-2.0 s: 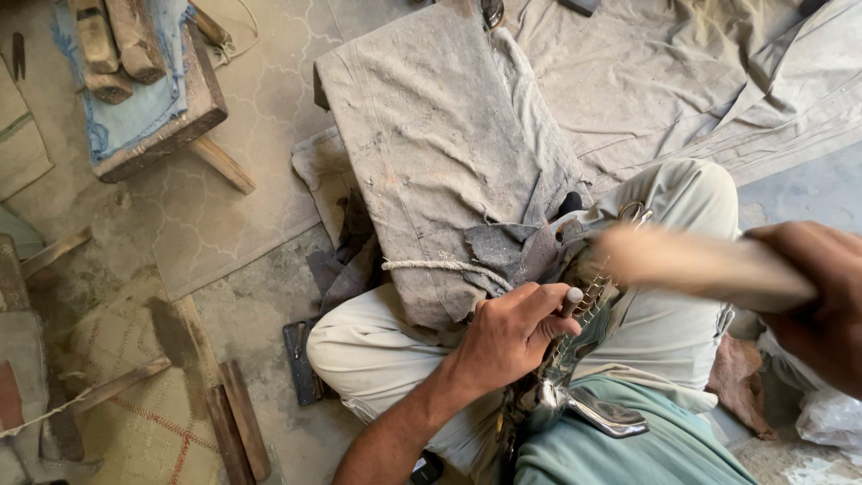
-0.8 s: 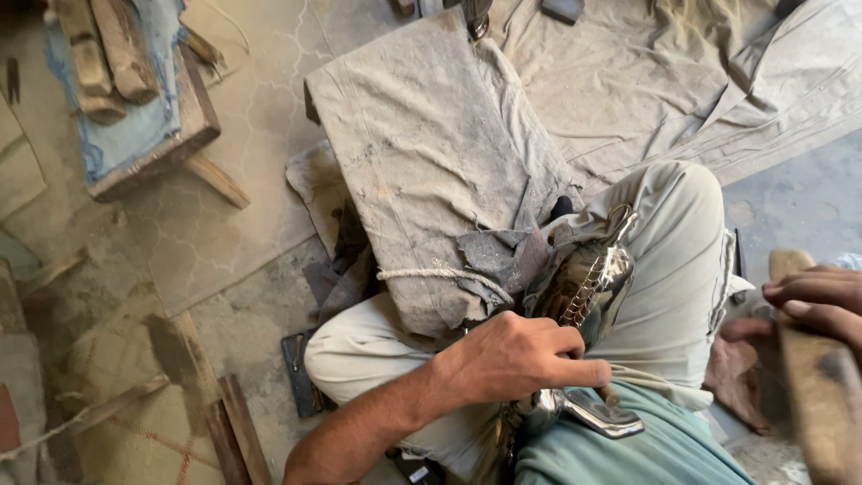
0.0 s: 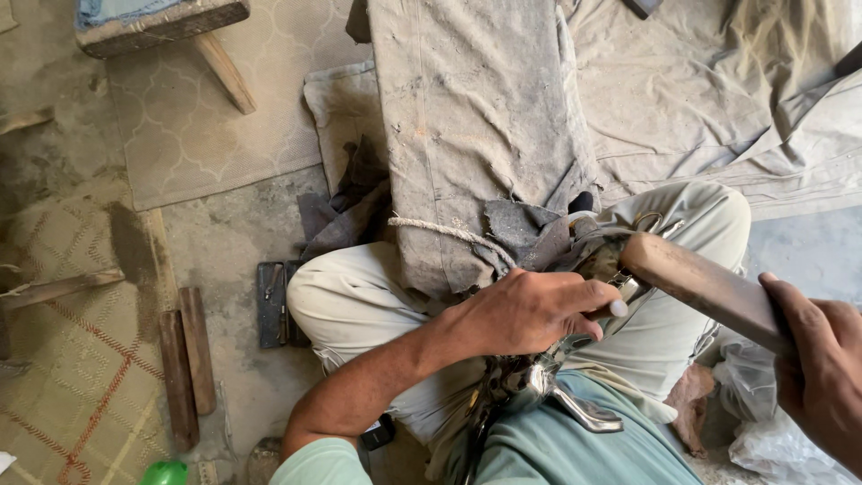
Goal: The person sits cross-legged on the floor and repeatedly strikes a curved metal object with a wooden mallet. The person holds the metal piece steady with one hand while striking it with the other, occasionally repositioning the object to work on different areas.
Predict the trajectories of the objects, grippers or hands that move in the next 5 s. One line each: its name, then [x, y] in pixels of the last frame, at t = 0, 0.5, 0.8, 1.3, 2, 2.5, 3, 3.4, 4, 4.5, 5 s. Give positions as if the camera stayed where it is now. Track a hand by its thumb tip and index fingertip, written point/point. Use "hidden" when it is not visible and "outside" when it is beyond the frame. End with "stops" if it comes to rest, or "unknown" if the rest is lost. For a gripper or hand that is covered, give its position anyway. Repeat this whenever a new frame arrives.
flat wooden mallet stick: [714, 294] [748, 367] [743, 403] [724, 310] [711, 296] [706, 306] [702, 335] [717, 398] [763, 314] [691, 331] [720, 287]
small metal punch: [609, 310] [644, 361] [639, 383] [588, 294] [579, 300] [578, 296] [598, 323] [615, 376] [582, 305] [586, 320] [581, 297]
left hand: [602, 331]/[624, 294] [604, 337]/[651, 348] [601, 344]/[631, 358] [586, 318]/[597, 284] [579, 325]/[590, 291] [590, 329]/[588, 295] [587, 336]/[615, 307] [583, 353]/[620, 365] [576, 320]/[590, 296] [565, 325]/[598, 312] [583, 329]/[577, 291]
right hand: [791, 347]/[781, 276] [754, 374]/[797, 318] [755, 355]/[783, 328] [791, 339]/[797, 286] [770, 338]/[755, 273] [784, 343]/[759, 287] [764, 365]/[762, 318] [736, 387]/[757, 340] [770, 351]/[785, 303] [759, 341]/[743, 286] [754, 351]/[719, 291]

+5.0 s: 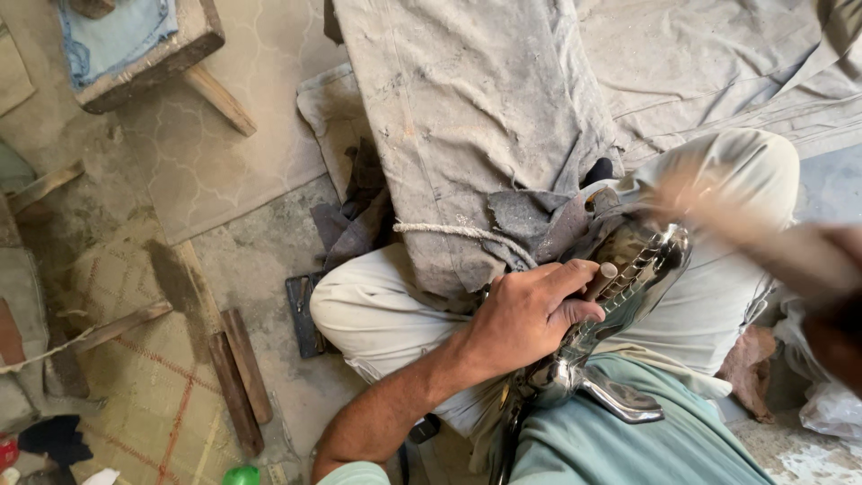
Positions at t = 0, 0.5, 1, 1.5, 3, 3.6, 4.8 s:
flat wooden mallet stick: [768, 242] [757, 277] [830, 284] [761, 380] [750, 278] [809, 303] [766, 257]
small metal punch: [601, 280] [614, 286] [631, 308] [642, 372] [603, 278] [640, 310] [604, 283]
left hand: [607, 315]/[597, 274] [618, 319]/[615, 278] [604, 324]/[637, 300] [599, 340]/[641, 353] [610, 318]/[601, 272] [611, 330]/[642, 301] [598, 325]/[593, 284]
right hand: [815, 310]/[767, 247] [844, 314]/[814, 257] [805, 336]/[799, 284] [771, 355]/[795, 298] [810, 317]/[793, 253] [781, 353]/[790, 290] [780, 323]/[780, 265]

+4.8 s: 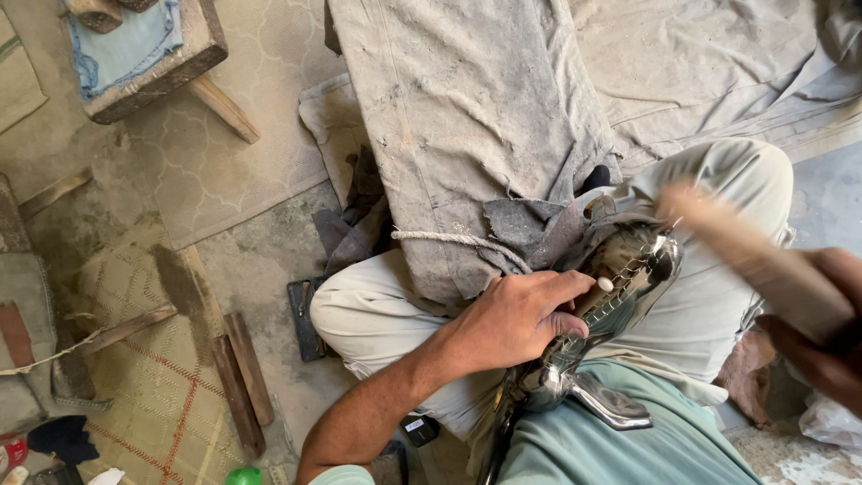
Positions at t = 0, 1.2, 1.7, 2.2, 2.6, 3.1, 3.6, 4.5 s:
flat wooden mallet stick: [761, 265] [738, 188] [805, 157] [728, 189] [753, 145] [724, 170] [738, 162] [778, 121]
small metal punch: [597, 291] [579, 195] [626, 212] [627, 207] [619, 213] [625, 209] [628, 209] [638, 210]
shiny metal animal figurine: [599, 313] [655, 303] [687, 291] [714, 291] [712, 286] [715, 285] [712, 284] [695, 283]
left hand: [591, 332]/[586, 292] [613, 228]/[585, 196] [647, 241]/[630, 189] [642, 239]/[626, 195] [643, 243]/[615, 218] [643, 241]/[618, 211] [646, 243]/[622, 208] [650, 246]/[629, 211]
right hand: [775, 332]/[774, 273] [694, 226]/[720, 205] [797, 215]/[812, 154] [834, 211]/[784, 144] [857, 184]/[832, 106] [817, 185]/[798, 106] [845, 196]/[810, 114] [853, 203]/[811, 129]

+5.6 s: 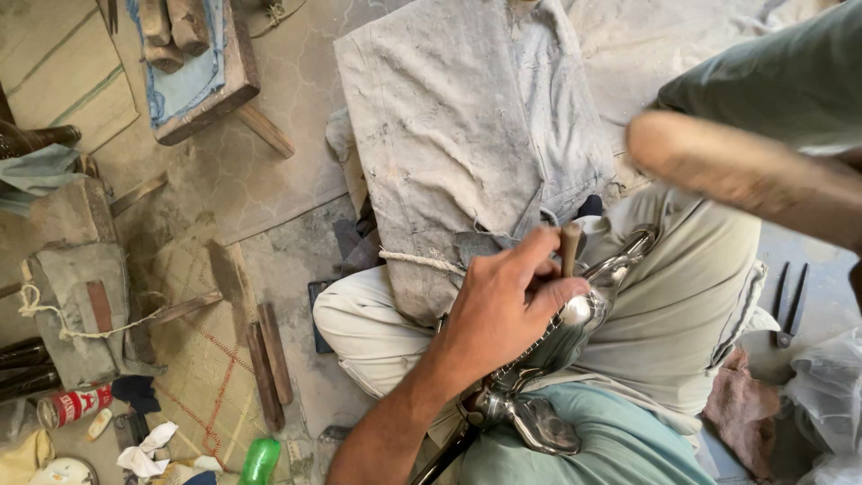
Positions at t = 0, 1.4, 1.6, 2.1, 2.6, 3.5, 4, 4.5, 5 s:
flat wooden mallet stick: [754, 178] [771, 176] [728, 205] [819, 168] [733, 238] [731, 206] [718, 239] [700, 230] [749, 182]
small metal punch: [567, 252] [582, 274] [583, 274] [588, 272] [589, 267] [593, 249] [564, 285] stops
left hand: [589, 286]/[569, 248] [593, 305]/[580, 262] [595, 307]/[581, 263] [596, 307]/[582, 264] [597, 304]/[580, 263] [598, 286]/[576, 254] [583, 309]/[565, 272] stops
right hand: [838, 255]/[788, 189] [810, 250]/[787, 174] [830, 241]/[787, 176] [850, 252]/[782, 190] [856, 267]/[800, 203] [843, 233]/[793, 178] [836, 254]/[772, 199] [823, 239]/[768, 162] [815, 239]/[769, 181]

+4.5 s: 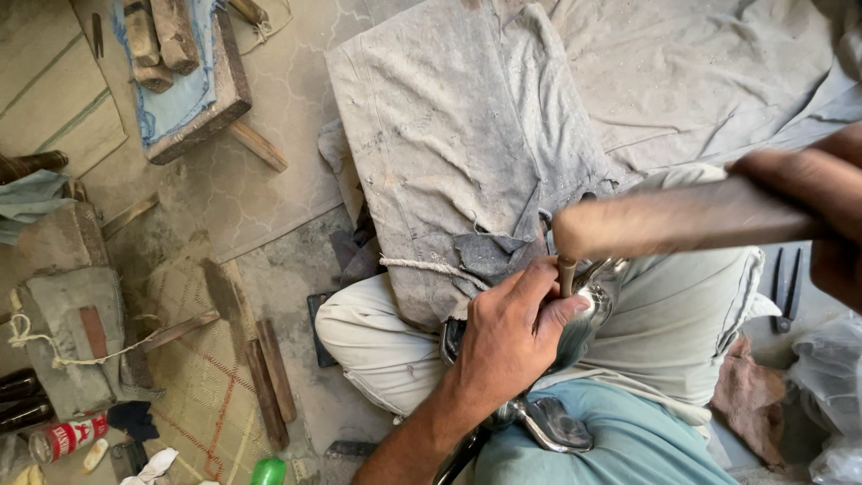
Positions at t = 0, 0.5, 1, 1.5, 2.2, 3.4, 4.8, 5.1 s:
flat wooden mallet stick: [694, 220] [737, 171] [826, 117] [827, 132] [721, 232] [748, 167] [673, 251] [727, 216]
small metal punch: [566, 278] [569, 279] [574, 281] [577, 282] [579, 274] [561, 283] [560, 300] [559, 292]
left hand: [586, 301]/[568, 270] [586, 307]/[571, 270] [588, 308]/[574, 266] [588, 311]/[578, 266] [593, 306]/[577, 264] [581, 309]/[559, 262] [580, 317]/[561, 278] [577, 317]/[559, 280]
right hand: [812, 221]/[754, 150] [804, 222]/[756, 169] [793, 237]/[761, 193] [827, 218]/[770, 174] [823, 251]/[775, 198] [813, 221]/[752, 172] [794, 261]/[745, 195] [771, 251]/[743, 175]

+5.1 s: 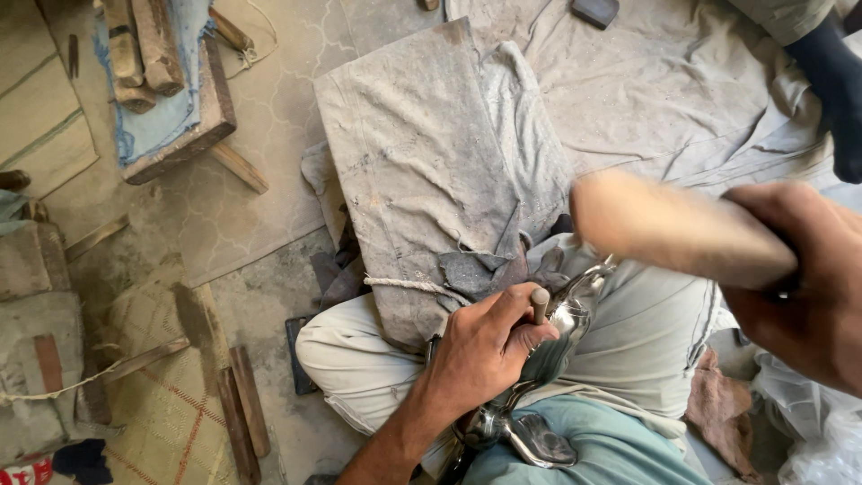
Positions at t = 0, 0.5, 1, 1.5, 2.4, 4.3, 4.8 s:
flat wooden mallet stick: [687, 234] [650, 263] [655, 273] [646, 309] [646, 309] [643, 313] [659, 339]
small metal punch: [539, 309] [540, 311] [445, 312] hidden hidden hidden [354, 320]
shiny metal animal figurine: [541, 358] [537, 361] [517, 353] stops
left hand: [557, 332]/[539, 297] [556, 332]/[541, 291] [466, 313]/[460, 304] [398, 438]/[395, 454] [316, 374]/[319, 358] [388, 446]/[372, 444] [364, 322]/[365, 314]
right hand: [726, 266]/[698, 198] [773, 278]/[714, 220] [729, 299]/[707, 242] [666, 350]/[684, 319] [711, 319]/[729, 305] [642, 221]/[683, 192] [633, 370]/[623, 341]

